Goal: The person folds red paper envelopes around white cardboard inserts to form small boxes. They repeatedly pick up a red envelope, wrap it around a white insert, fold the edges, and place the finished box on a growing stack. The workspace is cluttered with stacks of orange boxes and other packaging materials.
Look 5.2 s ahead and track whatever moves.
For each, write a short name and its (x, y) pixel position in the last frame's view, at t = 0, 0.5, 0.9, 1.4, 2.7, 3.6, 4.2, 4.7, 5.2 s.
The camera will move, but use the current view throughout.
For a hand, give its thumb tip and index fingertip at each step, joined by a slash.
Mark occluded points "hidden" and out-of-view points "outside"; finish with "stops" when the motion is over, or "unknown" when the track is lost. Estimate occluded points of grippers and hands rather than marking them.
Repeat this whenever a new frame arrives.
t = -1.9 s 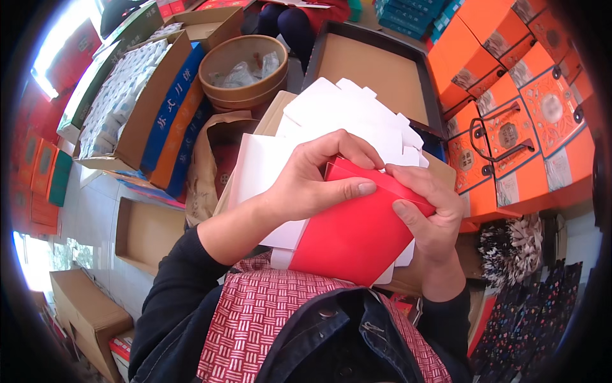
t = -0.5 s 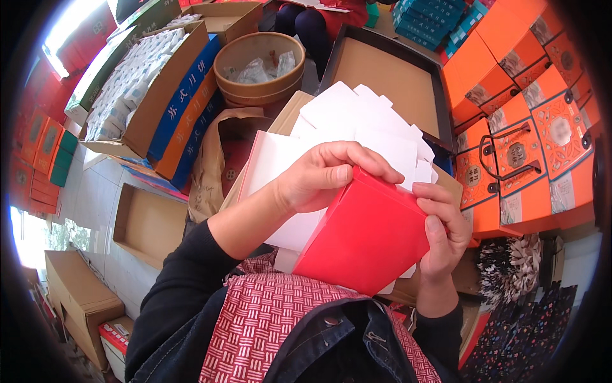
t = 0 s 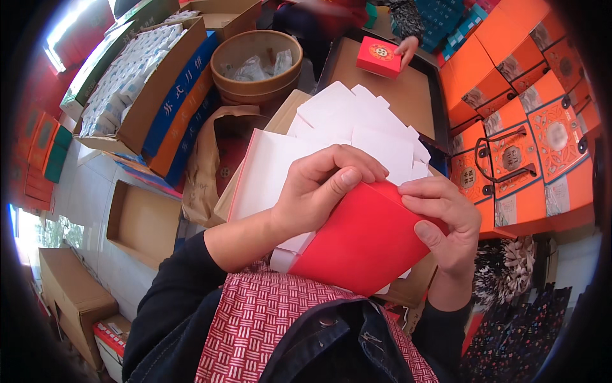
red printed paper box: (363, 237) (357, 228) (372, 202) (431, 96) (397, 101) stops
red and white foldable paper box: (301, 172) (301, 172) (301, 172) (301, 172) (322, 204) (339, 188) (321, 189) (314, 186) (329, 198)
left hand: (354, 169)/(369, 181) (368, 170)/(366, 169) (353, 101)/(368, 136) (409, 96)/(406, 100) (214, 164)/(220, 139) (229, 176)/(256, 151) (281, 170)/(285, 154) (271, 172)/(274, 158) (270, 194)/(297, 170)
right hand: (414, 223)/(409, 207) (430, 195)/(435, 168) (397, 184)/(408, 160) (441, 111)/(437, 103) (375, 266)/(373, 206) (373, 267)/(373, 246) (335, 187)/(324, 159) (317, 188)/(311, 155) (333, 186)/(336, 154)

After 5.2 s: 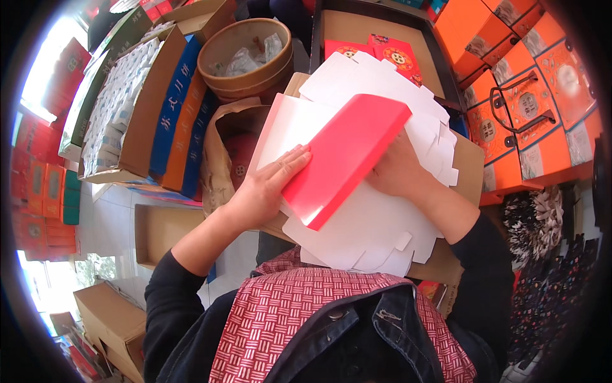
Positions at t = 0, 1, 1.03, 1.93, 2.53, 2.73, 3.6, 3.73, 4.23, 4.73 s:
red and white foldable paper box: (349, 177) (367, 182) (367, 180) (360, 185) (347, 170) (340, 164) (350, 176) (340, 157) (327, 153) (373, 169)
left hand: (287, 186)/(309, 156) (350, 218)/(357, 150) (353, 212)/(357, 143) (316, 248)/(328, 158) (283, 124)/(268, 104) (357, 268)/(356, 224) (327, 185)/(355, 176) (337, 178)/(366, 169) (336, 170)/(358, 155) (253, 100)/(262, 83)
right hand: (351, 165)/(347, 130) (349, 182)/(345, 137) (349, 181)/(344, 137) (412, 163)/(407, 127) (402, 219)/(394, 209) (398, 214)/(397, 210) (434, 204)/(437, 200) (407, 134)/(409, 124) (338, 97)/(340, 90) (485, 183)/(493, 167)

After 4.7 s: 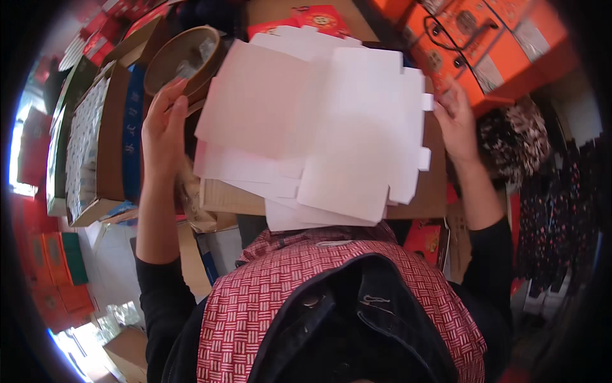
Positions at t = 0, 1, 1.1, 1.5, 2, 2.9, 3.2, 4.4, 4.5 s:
red and white foldable paper box: (320, 129) (354, 157) (354, 175) (350, 164) (342, 162) (332, 161) (324, 163) (311, 167) (311, 168)
left hand: (182, 103)/(186, 86) (317, 142)/(312, 117) (315, 160)/(303, 131) (315, 176)/(292, 119) (319, 172)/(300, 140) (302, 154)/(283, 133) (294, 144)/(301, 149) (284, 135)/(293, 141) (283, 134)/(293, 140)
right hand: (432, 101)/(436, 83) (388, 93)/(396, 94) (370, 125)/(377, 132) (329, 98)/(329, 128) (316, 126)/(306, 130) (322, 127)/(297, 119) (323, 132)/(300, 121) (335, 138)/(298, 128) (335, 137)/(298, 128)

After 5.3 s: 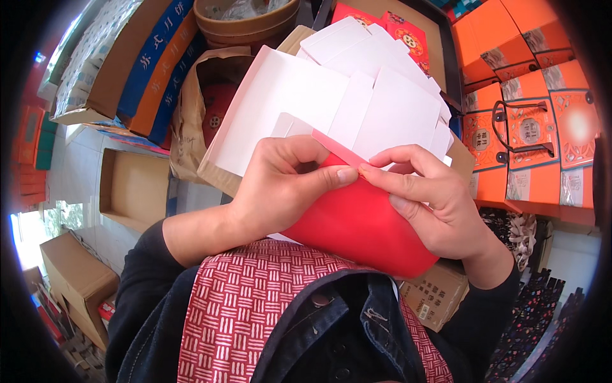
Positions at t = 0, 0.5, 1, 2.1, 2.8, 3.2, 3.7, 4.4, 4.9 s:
red and white foldable paper box: (359, 213) (362, 210) (371, 211) (365, 113) (352, 105) (362, 108) (365, 116) (386, 145) (375, 186)
left hand: (353, 172)/(346, 174) (349, 143)/(349, 156) (352, 135)/(349, 146) (367, 163)/(373, 155) (366, 161)/(375, 149) (366, 163)/(377, 150) (359, 170)/(370, 165) (373, 227)/(382, 236) (371, 151)/(371, 80)
right hand: (398, 196)/(366, 172) (406, 215)/(382, 168) (409, 243)/(391, 151) (404, 154)/(406, 128) (398, 144)/(398, 121) (399, 163)/(406, 127) (390, 181)/(415, 146) (413, 148)/(418, 132) (432, 157)/(449, 126)

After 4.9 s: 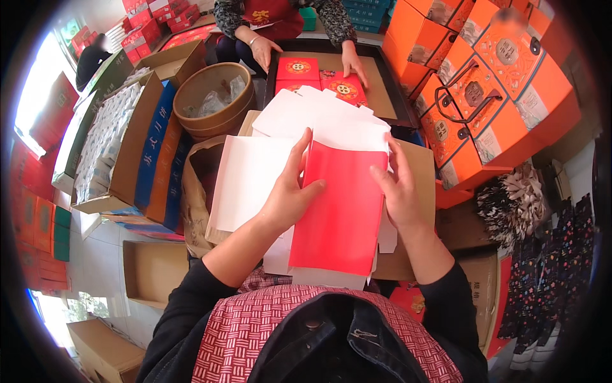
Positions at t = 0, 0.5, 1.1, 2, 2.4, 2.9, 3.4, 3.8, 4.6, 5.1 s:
red and white foldable paper box: (339, 206) (331, 206) (328, 206) (340, 206) (340, 205) (344, 205) (338, 206) (339, 209) (325, 211) (344, 213)
left hand: (325, 181)/(307, 131) (301, 142)/(316, 138) (297, 146)/(309, 142) (314, 149)/(313, 120) (317, 147)/(318, 125) (317, 145)/(322, 141) (315, 143)/(322, 139) (318, 145)/(324, 145) (312, 147)/(308, 148) (306, 200)/(289, 203)
right hand: (374, 165)/(383, 136) (386, 153)/(377, 139) (386, 146)/(384, 147) (337, 133)/(325, 137) (339, 139)/(324, 136) (381, 148)/(370, 144) (364, 147)/(357, 146) (406, 142)/(388, 145) (367, 180)/(377, 149) (365, 203)/(341, 171)

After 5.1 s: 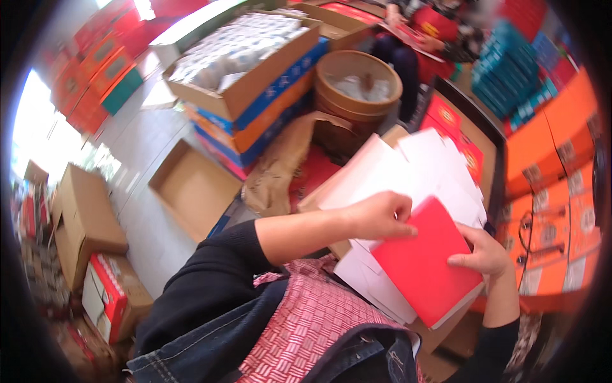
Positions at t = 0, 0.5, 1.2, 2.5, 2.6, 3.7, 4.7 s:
red and white foldable paper box: (427, 260) (410, 250) (410, 250) (457, 246) (466, 246) (439, 248) (445, 244)
white wrapped mooncake packet: hidden (218, 70) (479, 195) (499, 217) (508, 220) hidden hidden
left hand: (411, 232)/(395, 225) (237, 81)/(219, 66) (463, 164)/(463, 146) (440, 240)/(455, 190) (442, 242)/(463, 188) (447, 197)/(452, 198) (448, 207)/(464, 179)
right hand: (449, 263)/(442, 226) (476, 225)/(476, 199) (459, 241)/(504, 191) (465, 253)/(484, 239) (471, 257)/(495, 241) (510, 232)/(495, 228) (471, 208)/(466, 193)

